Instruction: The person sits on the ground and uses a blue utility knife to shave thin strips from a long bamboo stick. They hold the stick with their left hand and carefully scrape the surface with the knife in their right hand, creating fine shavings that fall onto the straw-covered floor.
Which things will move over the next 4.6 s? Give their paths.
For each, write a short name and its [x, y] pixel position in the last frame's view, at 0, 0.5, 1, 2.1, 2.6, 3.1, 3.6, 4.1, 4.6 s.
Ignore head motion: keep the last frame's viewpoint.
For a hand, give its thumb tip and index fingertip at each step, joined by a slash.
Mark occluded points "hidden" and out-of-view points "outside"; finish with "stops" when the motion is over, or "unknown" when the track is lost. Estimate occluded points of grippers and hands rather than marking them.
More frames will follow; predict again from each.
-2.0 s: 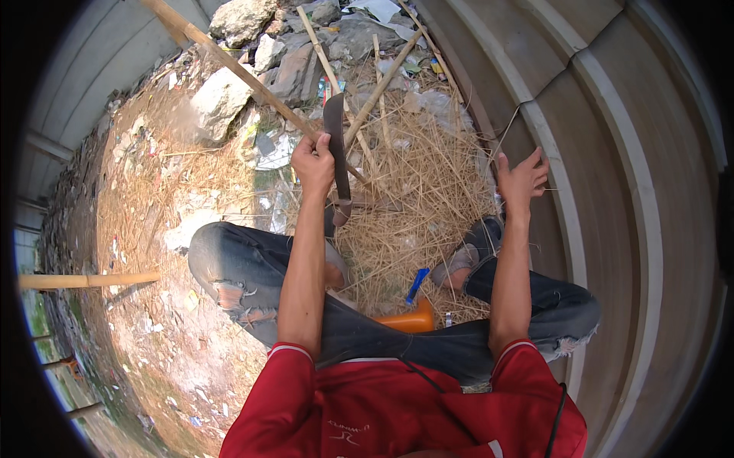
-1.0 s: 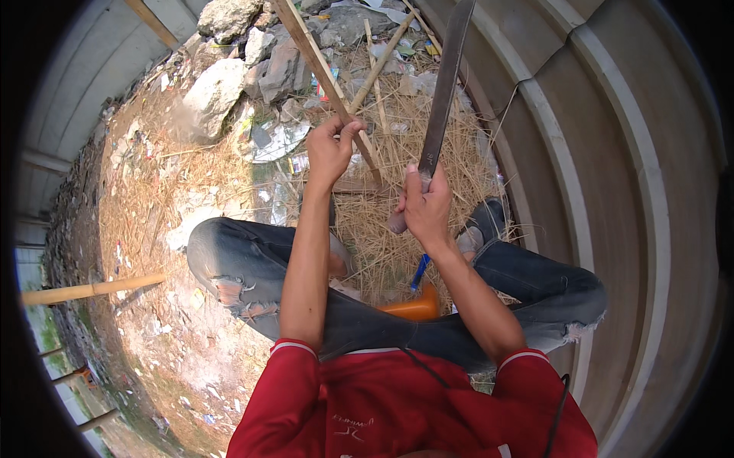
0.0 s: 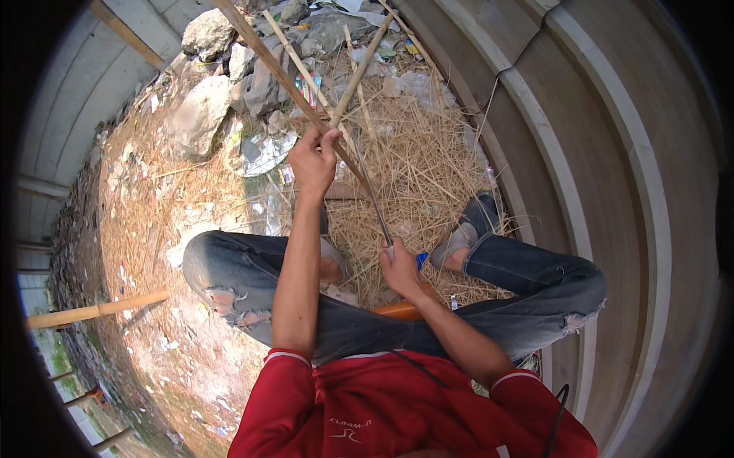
long split bamboo stick: [294, 94] [280, 94] [280, 93] [289, 96] [280, 90] [277, 87] [287, 83] [300, 85] [286, 84]
machete with wooden handle: [382, 223] [390, 163] [385, 215] [381, 184] [402, 216] [399, 214] [393, 235] [415, 175] [387, 210]
left hand: [329, 131]/[331, 131] [327, 133]/[328, 133] [326, 138]/[329, 137] [335, 135]/[336, 134] [334, 141]/[338, 142] [338, 137]/[340, 141] [338, 135]/[340, 136] [326, 116]/[344, 123] [285, 105]/[319, 116]
right hand: [387, 244]/[392, 238] [395, 200]/[392, 202] [394, 228]/[385, 244] [385, 230]/[387, 229] [405, 222]/[395, 238] [403, 231]/[396, 247] [400, 241]/[394, 255] [418, 202]/[398, 218] [396, 219]/[390, 241]

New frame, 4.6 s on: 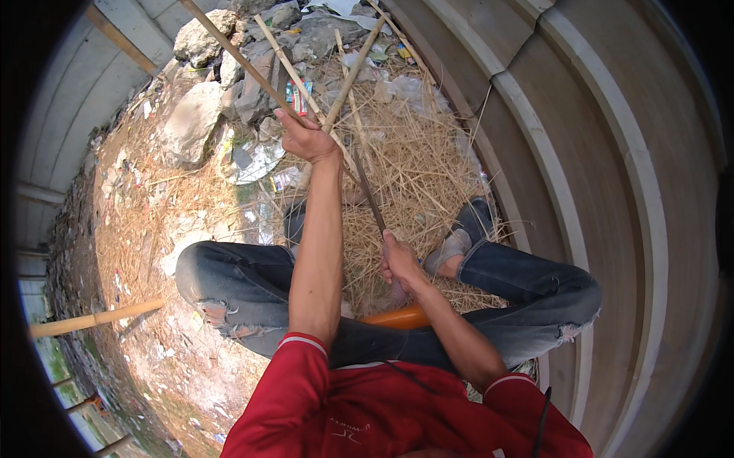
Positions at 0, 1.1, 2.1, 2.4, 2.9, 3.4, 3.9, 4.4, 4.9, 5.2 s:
long split bamboo stick: [273, 94] [285, 90] [283, 76] [248, 90] [244, 94] [253, 86] [249, 94] [226, 121] [254, 87] [295, 81]
machete with wooden handle: [378, 220] [420, 160] [406, 179] [398, 224] [389, 205] [380, 223] [378, 246] [378, 247] [406, 176] [389, 230]
left hand: [273, 115]/[308, 126] [283, 124]/[316, 128] [284, 123]/[317, 126] [273, 131]/[304, 136] [266, 134]/[297, 140] [271, 130]/[299, 136] [270, 133]/[298, 140] [265, 147]/[295, 149] [287, 128]/[314, 145] [320, 121]/[338, 141]
right hand: [388, 228]/[382, 251] [419, 200]/[396, 224] [398, 229]/[386, 249] [398, 240]/[390, 263] [387, 238]/[380, 256] [382, 254]/[378, 268] [378, 254]/[372, 273] [381, 253]/[374, 275] [409, 216]/[394, 239] [397, 247]/[393, 272]

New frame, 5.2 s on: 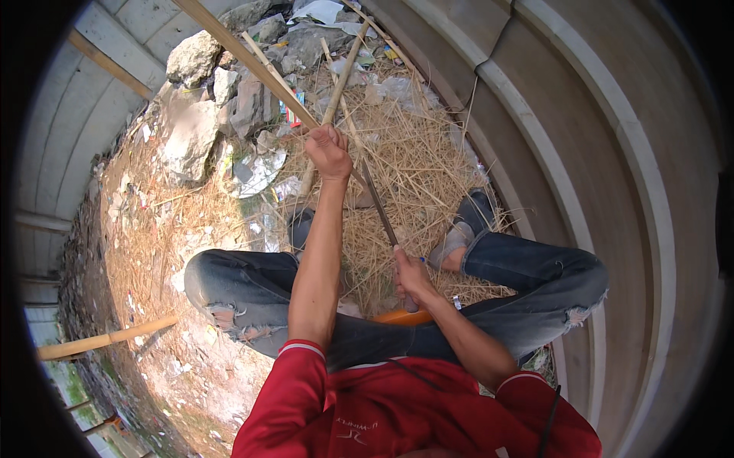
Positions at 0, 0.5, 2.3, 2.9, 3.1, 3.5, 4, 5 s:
long split bamboo stick: [281, 94] [264, 99] [284, 110] [239, 116] [231, 115] [250, 110] [240, 114] [251, 114]
machete with wooden handle: [389, 229] [391, 248] [370, 168] [377, 147] [371, 241] [389, 171] [393, 151] [407, 150]
left hand: [308, 129]/[329, 146] [300, 131]/[321, 148] [304, 132]/[323, 144] [269, 141]/[295, 157] [266, 143]/[291, 157] [276, 139]/[301, 153] [268, 144]/[293, 156] [286, 141]/[310, 153]
right hand: [398, 245]/[396, 270] [392, 251]/[395, 270] [381, 201]/[376, 229] [381, 203]/[369, 227] [378, 250]/[378, 274] [379, 234]/[371, 249] [388, 216]/[371, 231] [395, 204]/[377, 227]

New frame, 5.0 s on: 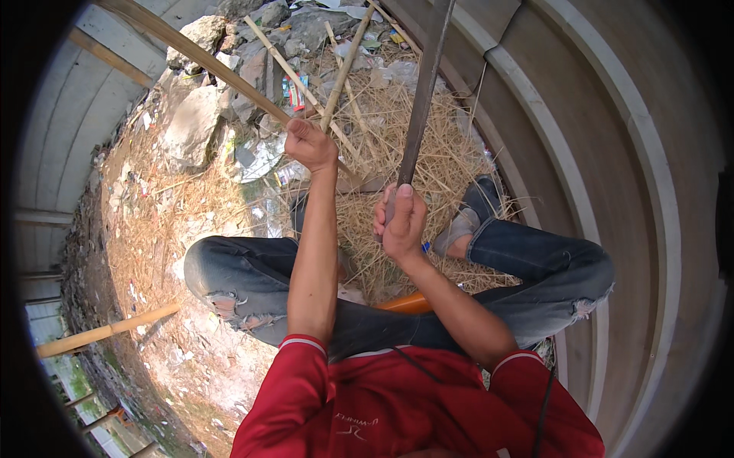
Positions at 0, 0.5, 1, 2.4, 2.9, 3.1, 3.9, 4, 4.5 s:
long split bamboo stick: [252, 95] [243, 96] [241, 94] [261, 106] [263, 105] [264, 109] [264, 98] [253, 109] [260, 114]
machete with wooden handle: [416, 132] [422, 135] [398, 164] [407, 222] stops
left hand: [289, 122]/[313, 135] [283, 121]/[308, 136] [280, 119]/[307, 132] [284, 125]/[302, 138] [284, 122]/[305, 136] [282, 123]/[308, 135] [277, 126]/[302, 138] [281, 125]/[307, 137] [269, 128]/[296, 141]
right hand: [402, 187]/[383, 212] [408, 195]/[386, 211] [388, 224]/[379, 239] unknown

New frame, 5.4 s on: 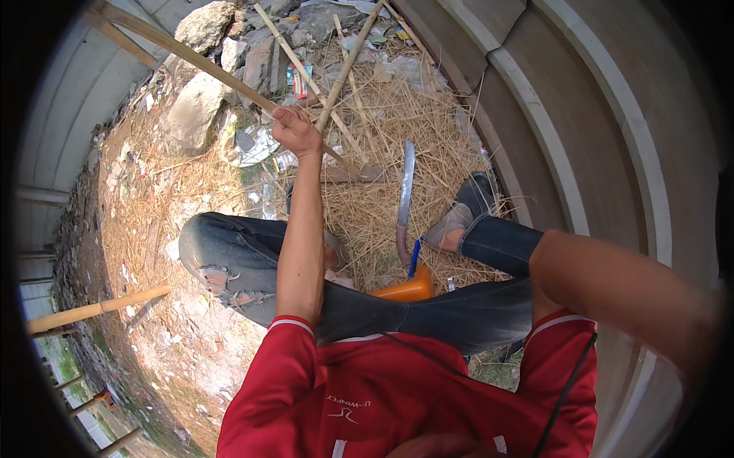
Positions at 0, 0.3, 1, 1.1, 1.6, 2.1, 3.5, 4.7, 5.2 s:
long split bamboo stick: [243, 89] [247, 71] [236, 76] [236, 76] [246, 65] [232, 74] [246, 81] [233, 84] [238, 79]
machete with wooden handle: [404, 206] [404, 206] [404, 206] [404, 206] [413, 197] [413, 202] [387, 145] [425, 113] [409, 133]
right hand: [379, 293]/[293, 217] [432, 328]/[359, 263] [540, 312]/[580, 257] [578, 309]/[662, 244] [405, 201]/[412, 189] [405, 228]/[422, 214] [395, 174]/[380, 195] [414, 157]/[388, 153] [404, 180]/[382, 201]

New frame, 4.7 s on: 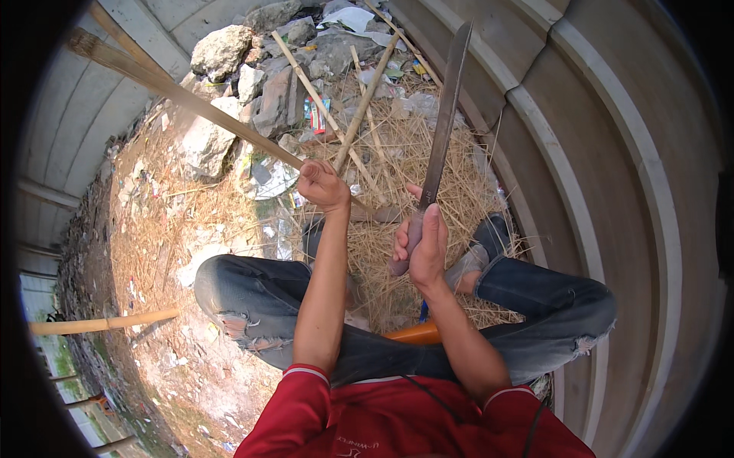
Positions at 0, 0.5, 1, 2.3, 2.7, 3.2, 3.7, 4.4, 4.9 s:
long split bamboo stick: [243, 132] [248, 125] [253, 123] [250, 121] [250, 119] [277, 116] [245, 122] [291, 113] [278, 117]
machete with wooden handle: [436, 160] [420, 179] [449, 173] [383, 249] [384, 263] [402, 206] [405, 232] [397, 235] [384, 241]
left hand: [299, 163]/[324, 175] [300, 160]/[327, 172] [307, 158]/[329, 172] [304, 160]/[326, 173] [300, 157]/[321, 170] [315, 155]/[332, 166] [283, 164]/[306, 166] [326, 147]/[335, 158] [308, 157]/[332, 169]
right hand: [428, 210]/[402, 204] [418, 231]/[396, 251] [436, 226]/[408, 249] [389, 267]/[385, 292] [388, 275]/[384, 298] [394, 265]/[383, 287] [409, 253]/[399, 276] [405, 257]/[396, 283] [394, 261]/[389, 287]

